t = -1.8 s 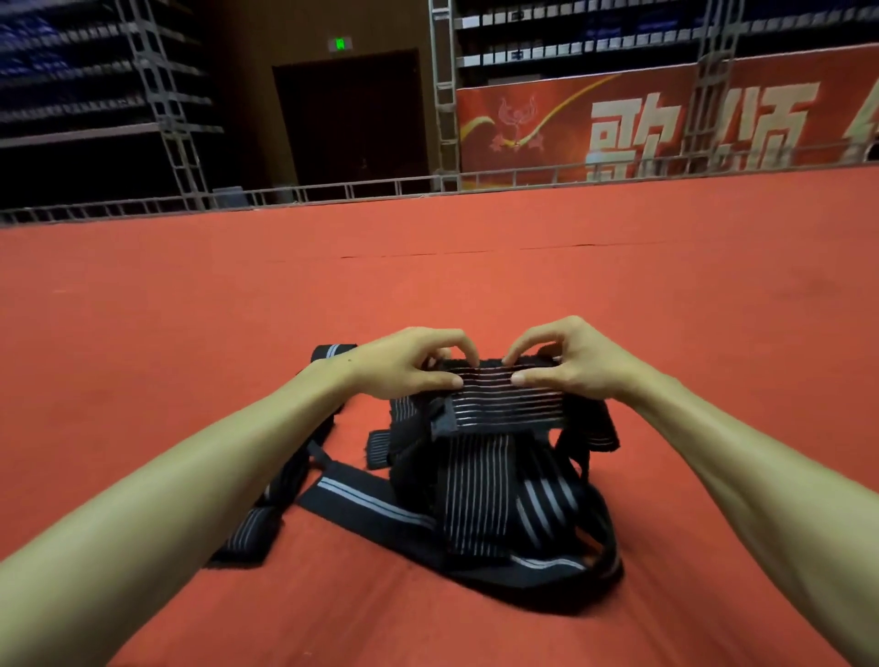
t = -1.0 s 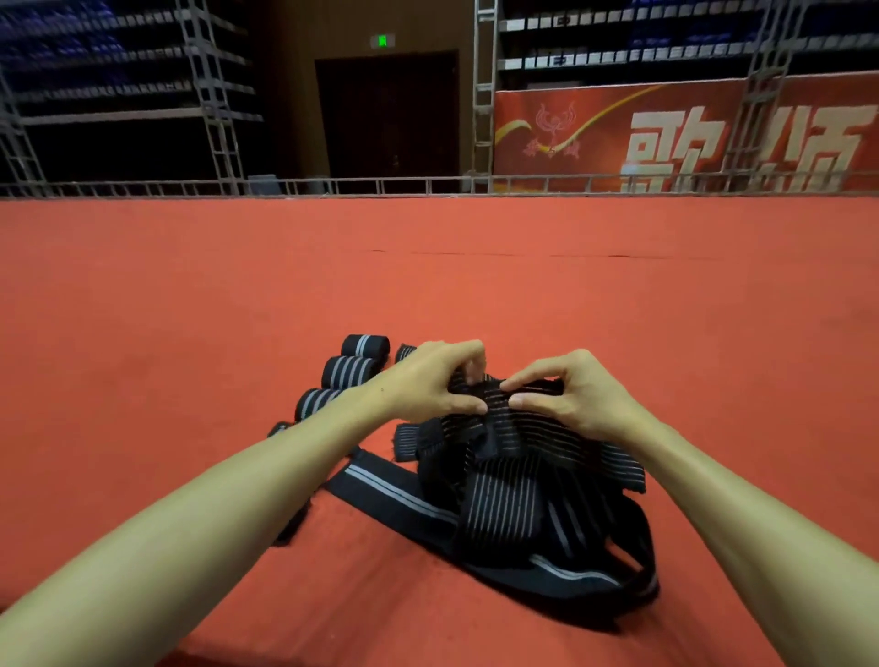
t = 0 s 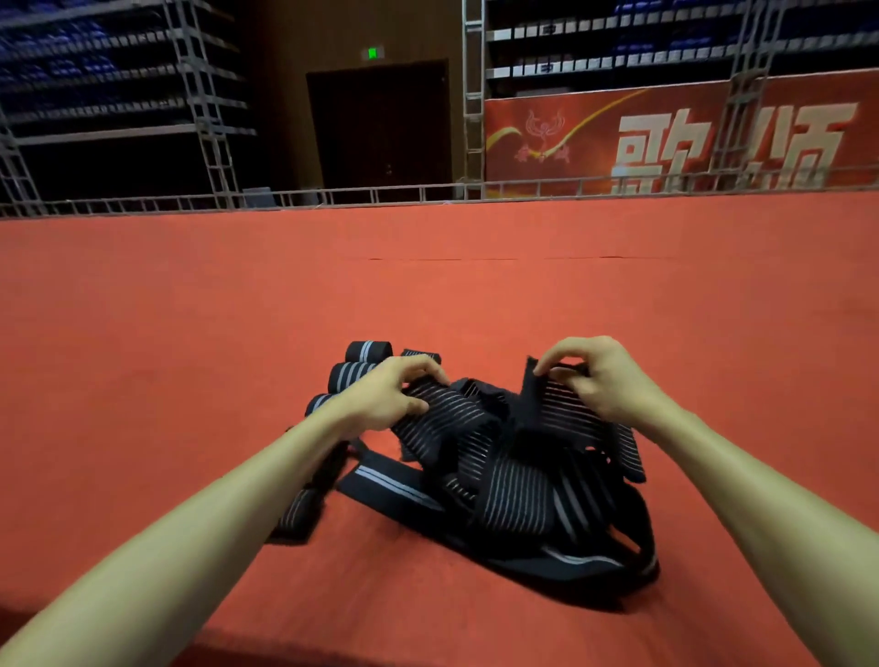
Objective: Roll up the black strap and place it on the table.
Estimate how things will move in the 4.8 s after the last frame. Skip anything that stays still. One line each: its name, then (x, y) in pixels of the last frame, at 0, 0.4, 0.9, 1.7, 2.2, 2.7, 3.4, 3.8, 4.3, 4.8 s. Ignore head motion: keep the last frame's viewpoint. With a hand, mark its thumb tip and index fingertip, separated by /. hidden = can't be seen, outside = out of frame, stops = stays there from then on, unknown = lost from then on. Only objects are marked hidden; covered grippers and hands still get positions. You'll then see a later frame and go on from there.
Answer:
black pinstriped strap with velcro end: (577, 415) (595, 407) (590, 422) (599, 411) (629, 381) (598, 419) (630, 425) (652, 368) (617, 305) (626, 291)
black pinstriped strap with patch: (515, 492) (515, 492) (505, 447) (502, 427) (499, 415) (485, 462) (500, 446) (512, 339) (561, 289) (627, 289)
long black pinstriped strap: (439, 419) (432, 441) stops
left hand: (423, 404)/(446, 386) (448, 404)/(432, 407) (486, 379)/(484, 381) (494, 342)/(505, 330) (477, 307)/(487, 273) (490, 392)/(497, 378) (508, 377)/(499, 386) (500, 237)/(507, 241) (544, 168)/(542, 160) (573, 149)/(574, 146)
right hand: (559, 376)/(535, 378) (555, 354)/(555, 347) (564, 383)/(564, 372) (571, 350)/(569, 339) (616, 297)/(604, 285) (579, 362)/(572, 345) (614, 332)/(600, 318) (639, 262)/(638, 243) (609, 156)/(612, 140) (640, 139)/(645, 119)

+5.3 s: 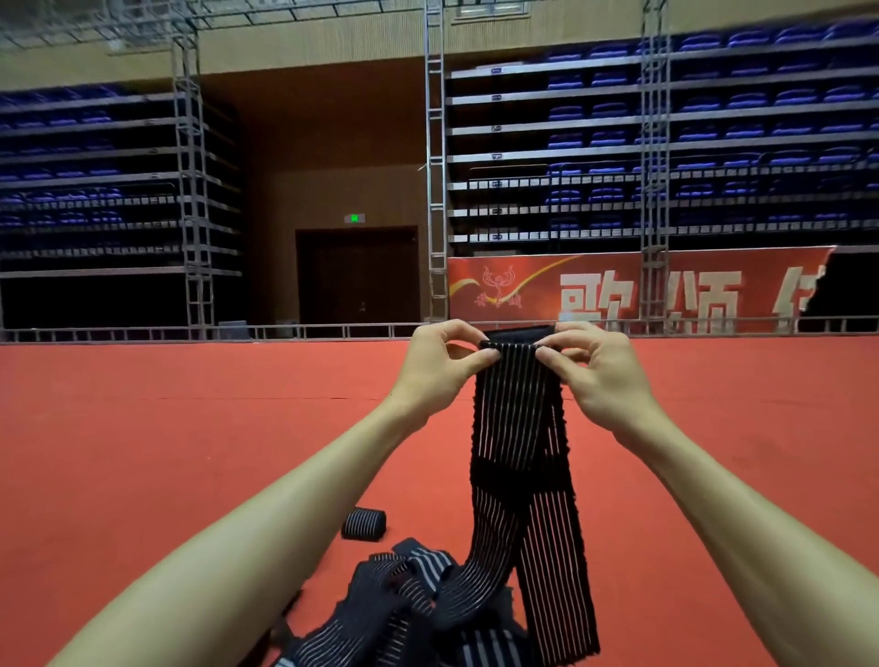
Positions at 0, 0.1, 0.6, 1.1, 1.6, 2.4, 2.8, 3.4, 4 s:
black pinstriped strap with velcro end: (525, 479) (523, 478) (529, 467) (537, 470) (534, 479) (523, 475) (526, 476) (573, 446) (695, 589)
black pinstriped strap with patch: (500, 502) (499, 501) (504, 487) (512, 491) (512, 501) (503, 502) (507, 507) (560, 484) (686, 615)
left hand: (497, 354)/(491, 347) (500, 354)/(491, 347) (498, 328)/(493, 321) (497, 338)/(485, 331) (497, 344)/(485, 326) (490, 331)/(493, 324) (521, 429)/(477, 355) (561, 538)/(538, 431) outside/(663, 559)
right hand: (535, 350)/(528, 349) (540, 347)/(532, 347) (545, 317)/(538, 317) (545, 321)/(544, 315) (541, 327)/(541, 319) (515, 357)/(517, 332) (526, 356)/(530, 326) (588, 330)/(600, 295) (679, 443)/(672, 405)

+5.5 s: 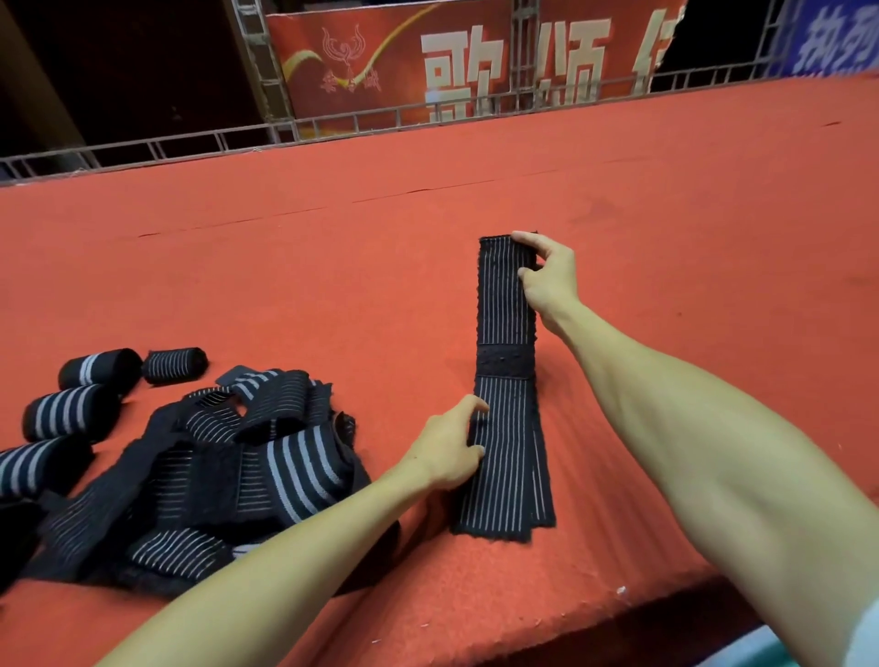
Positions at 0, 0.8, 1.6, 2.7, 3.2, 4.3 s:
black pinstriped strap with velcro end: (505, 374) (508, 380) (468, 386) (261, 364) (287, 366) (266, 355)
left hand: (481, 444)/(487, 406) (502, 462)/(494, 431) (360, 246)/(348, 221) (172, 204)/(192, 219) (259, 284)/(269, 284) (242, 296)/(235, 284)
right hand: (527, 278)/(510, 237) (525, 279)/(508, 238) (400, 236)/(391, 199) (224, 217)/(219, 202) (289, 285)/(288, 277) (244, 276)/(247, 283)

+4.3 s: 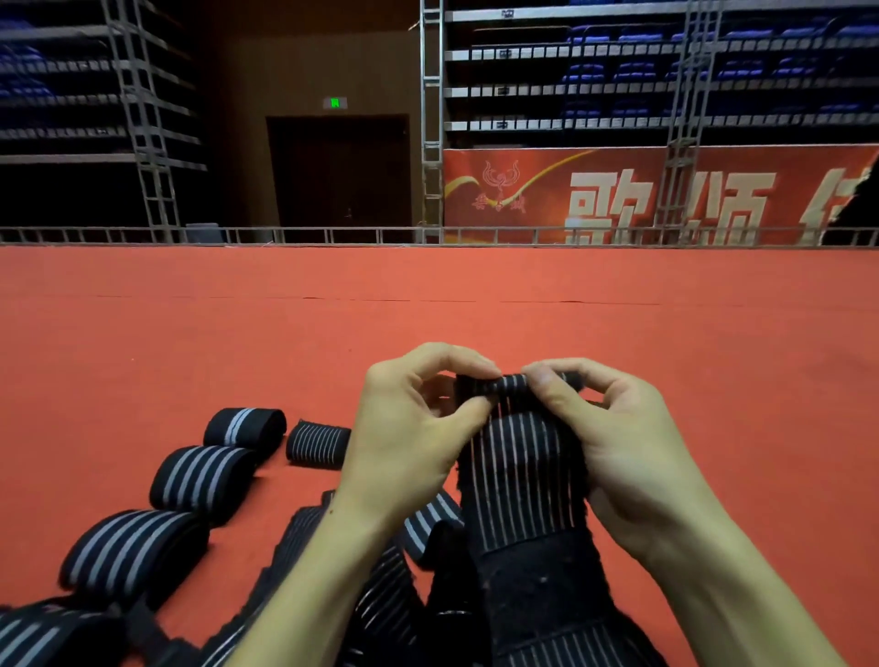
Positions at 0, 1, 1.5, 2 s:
black pinstriped strap with velcro end: (525, 509) (556, 469) (542, 453) (532, 454)
left hand: (488, 395)/(502, 379) (506, 382)/(516, 354) (507, 370)/(511, 331) (517, 367)/(508, 328)
right hand: (529, 372)/(516, 381) (551, 358)/(527, 351) (552, 366)/(519, 336) (541, 370)/(528, 342)

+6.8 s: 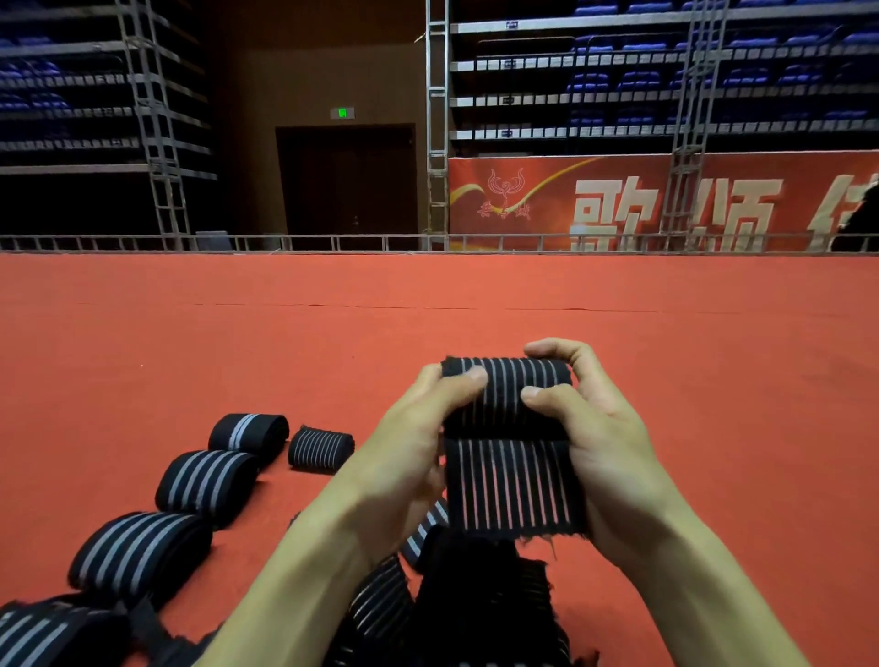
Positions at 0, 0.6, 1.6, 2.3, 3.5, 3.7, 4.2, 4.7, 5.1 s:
black pinstriped strap with velcro end: (508, 426) (490, 409) (334, 407) (304, 463) (318, 479) (311, 477) (278, 483) hidden hidden
long black pinstriped strap: hidden hidden (289, 630) (289, 630) (289, 630) (289, 630) (311, 557) (309, 520) (266, 467)
left hand: (505, 375)/(501, 379) (476, 393)/(481, 361) (306, 420)/(313, 382) (288, 466)/(289, 443) (305, 481)/(302, 452) (307, 490)/(298, 454) (313, 538)/(295, 523) (291, 538)/(323, 479) (242, 479)/(301, 416)
right hand: (513, 390)/(514, 353) (500, 390)/(504, 373) (342, 431)/(346, 387) (309, 481)/(313, 451) (317, 472)/(327, 455) (322, 498)/(328, 485) (336, 534)/(347, 516) (316, 517)/(311, 488) (290, 465)/(316, 428)

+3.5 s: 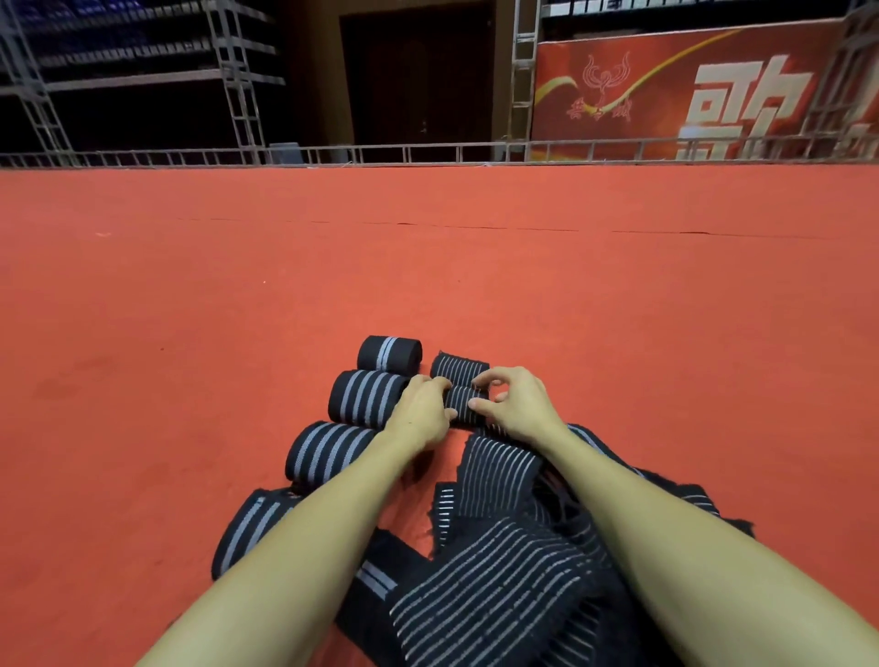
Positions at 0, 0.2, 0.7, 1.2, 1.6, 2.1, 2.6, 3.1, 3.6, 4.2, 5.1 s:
long black pinstriped strap: (494, 529) (494, 529) (509, 485) (494, 449) (470, 400) (543, 417) (729, 429) (868, 445) outside outside outside
left hand: (453, 406)/(445, 377) (465, 416)/(449, 381) (504, 467)/(482, 451) (480, 464)/(498, 411) (446, 410)/(504, 354) (513, 417)/(536, 381) (641, 441)/(702, 375) (604, 450)/(733, 363) (721, 437)/(831, 372) (687, 536)/(725, 497) (839, 639)/outside
right hand: (469, 399)/(473, 383) (486, 426)/(490, 414) (542, 470)/(545, 453) (504, 448)/(496, 420) (485, 399)/(510, 365) (553, 398)/(570, 359) (824, 385)/(859, 335) outside outside outside outside

